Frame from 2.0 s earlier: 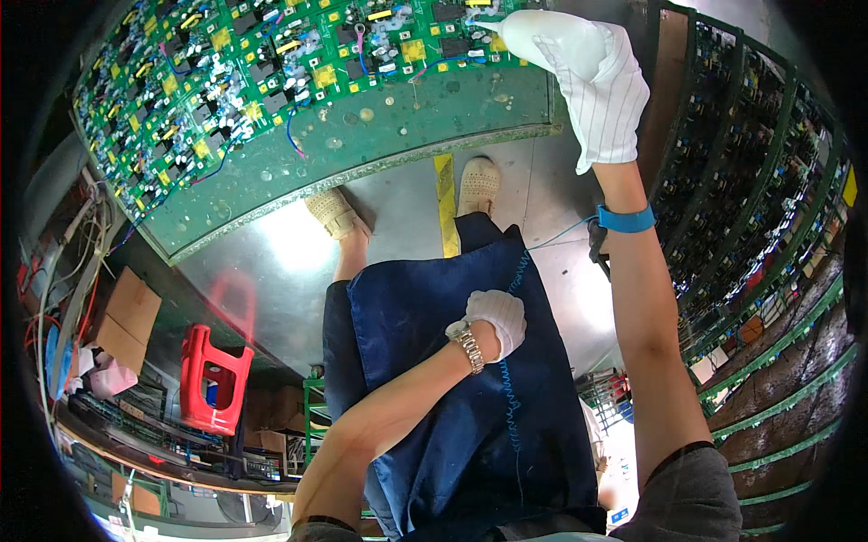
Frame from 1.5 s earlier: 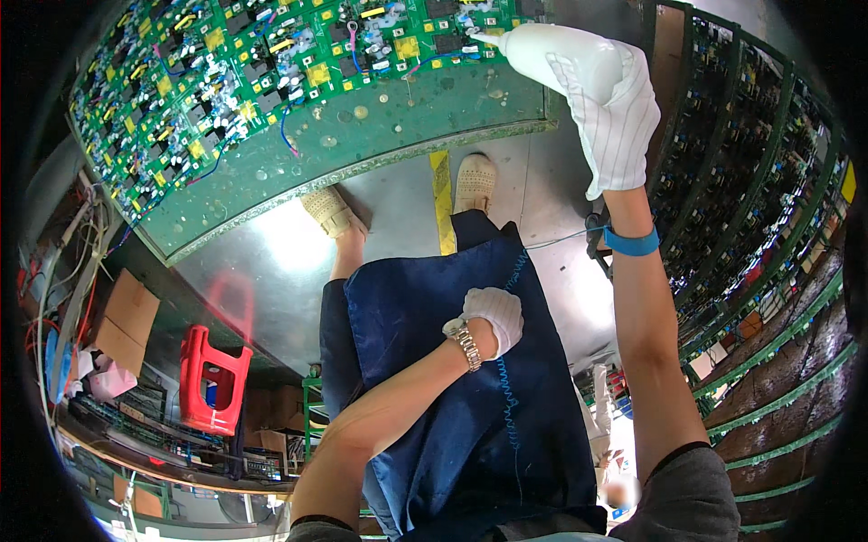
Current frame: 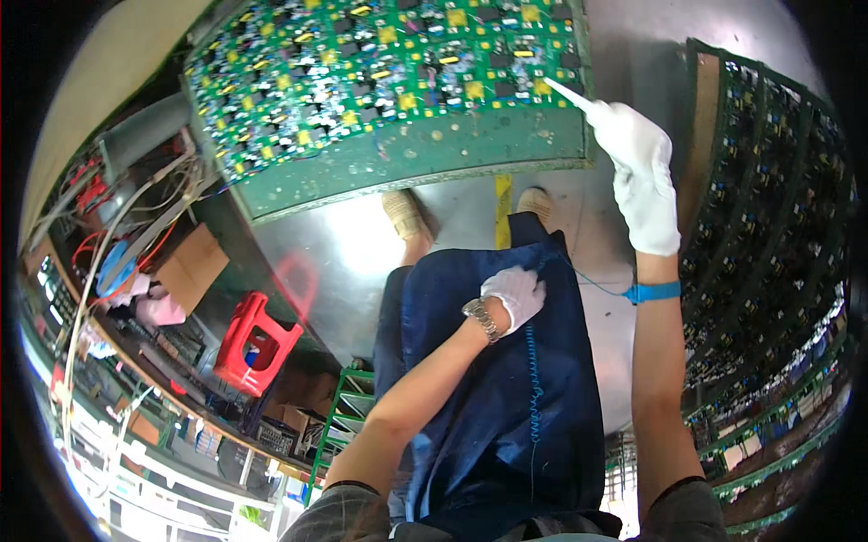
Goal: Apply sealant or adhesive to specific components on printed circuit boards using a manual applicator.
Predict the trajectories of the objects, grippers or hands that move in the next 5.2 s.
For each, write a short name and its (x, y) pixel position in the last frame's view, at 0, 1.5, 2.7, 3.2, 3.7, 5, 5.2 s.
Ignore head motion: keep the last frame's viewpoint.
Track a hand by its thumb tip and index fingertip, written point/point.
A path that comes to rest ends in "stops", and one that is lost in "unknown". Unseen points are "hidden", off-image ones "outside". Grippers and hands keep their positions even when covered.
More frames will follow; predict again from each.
white glue squeeze bottle with nozzle: (617, 129) (588, 1) outside outside (551, 7) (530, 9) outside
left hand: (541, 285)/(528, 285) (578, 264)/(565, 257) (576, 269)/(564, 262) stops
right hand: (659, 151)/(635, 138) (573, 3)/outside outside (533, 0)/outside (536, 10)/outside (543, 4)/(570, 7) outside

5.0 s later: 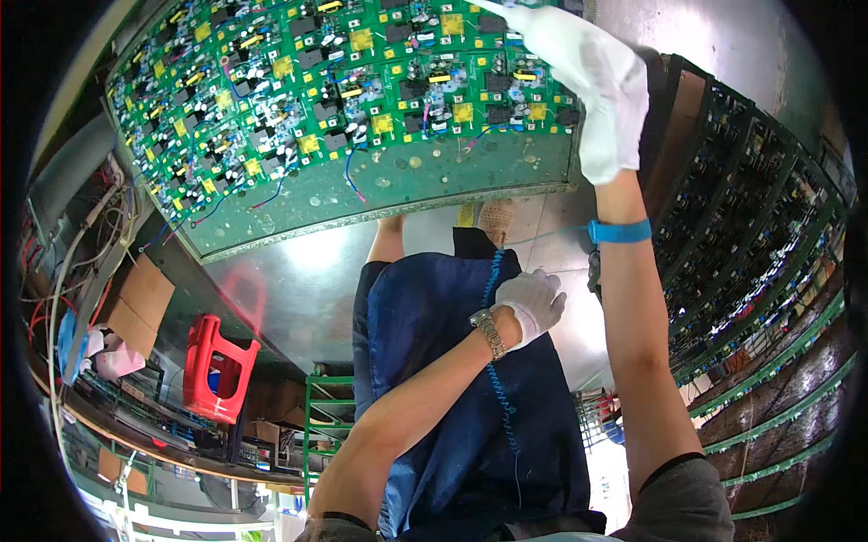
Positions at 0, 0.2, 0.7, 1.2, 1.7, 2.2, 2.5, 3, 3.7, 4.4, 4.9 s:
white glue squeeze bottle with nozzle: (559, 38) (522, 10) outside (477, 4) (489, 18) (480, 32) (500, 36) (522, 58) (376, 12) (343, 26) (349, 33)
left hand: (560, 295)/(547, 291) (561, 294)/(547, 290) (564, 294)/(550, 290) (563, 296)/(551, 290) (564, 295)/(550, 290) (567, 293)/(554, 289) (565, 293)/(550, 288) (561, 291)/(546, 288) (552, 283)/(540, 279) (557, 282)/(547, 275) (557, 281)/(548, 273)
right hand: (587, 45)/(598, 41) outside outside (463, 8)/outside (460, 16)/outside (451, 34)/(463, 7) (477, 43)/(534, 13) (550, 54)/(546, 52) (363, 14)/outside (325, 29)/(336, 0) (341, 38)/(338, 26)

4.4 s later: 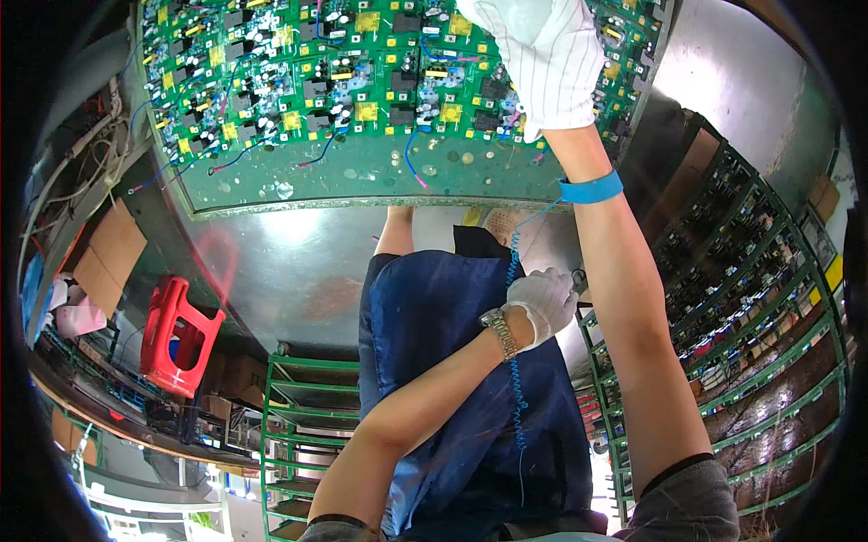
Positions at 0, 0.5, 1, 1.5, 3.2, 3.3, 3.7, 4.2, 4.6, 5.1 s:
white glue squeeze bottle with nozzle: (507, 14) (503, 22) (502, 39) (518, 41) (616, 310) (591, 308) (449, 69) outside outside (345, 4)
left hand: (572, 295)/(561, 287) (571, 294)/(561, 285) (572, 293)/(562, 285) (564, 293)/(552, 285) (371, 425)/(371, 405) (367, 401)/(365, 382) (411, 316)/(397, 310) (406, 300)/(402, 288) stops
right hand: (485, 6)/outside (494, 22)/(496, 10) (487, 50)/(483, 18) (510, 38)/(563, 30) (606, 340)/(608, 255) (539, 314)/(591, 269) (511, 108)/(503, 67) outside outside (327, 8)/outside

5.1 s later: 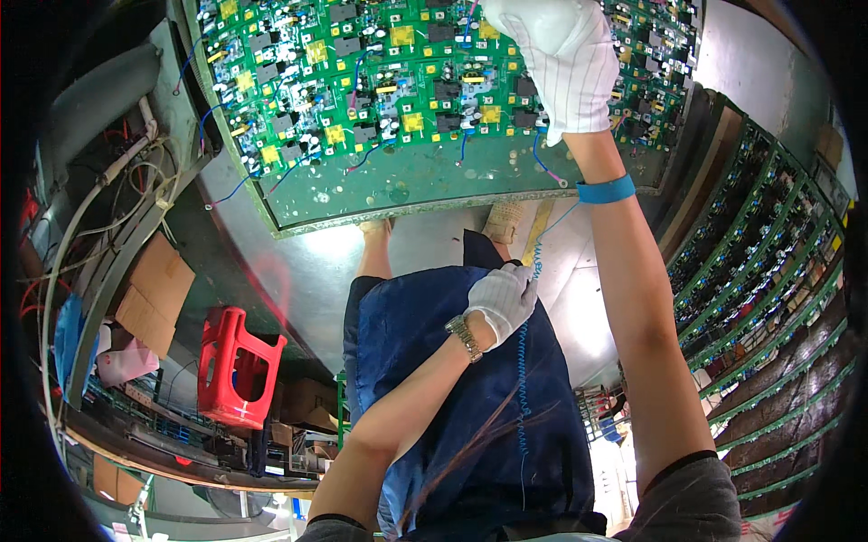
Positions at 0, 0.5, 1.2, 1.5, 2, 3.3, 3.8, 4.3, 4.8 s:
white glue squeeze bottle with nozzle: (533, 16) (540, 33) (533, 42) (558, 55) (548, 47) (408, 26) (416, 33) (414, 46) (444, 48)
right hand: (513, 16)/(519, 5) (512, 41)/(536, 13) (518, 40)/(547, 18) (558, 49)/(593, 53) (578, 58)/(586, 46) (395, 25)/(386, 3) (405, 32)/(402, 10) (415, 44)/(428, 9) (436, 45)/(454, 21)

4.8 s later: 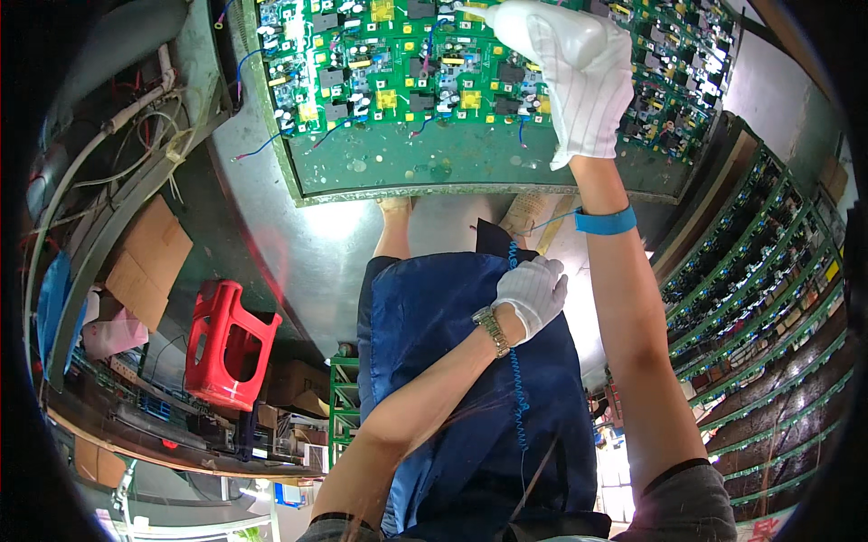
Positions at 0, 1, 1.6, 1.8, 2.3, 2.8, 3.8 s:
white glue squeeze bottle with nozzle: (545, 31) outside outside (388, 1) (402, 2) (365, 17) (483, 112)
left hand: (562, 278)/(552, 270) (563, 277)/(552, 276) (565, 278)/(554, 273) (564, 277)/(553, 272) (565, 278)/(555, 273) (565, 278)/(554, 274) (537, 254)/(527, 248)
right hand: (537, 27)/(559, 9) outside outside outside outside (365, 14)/outside (556, 133)/(522, 90)

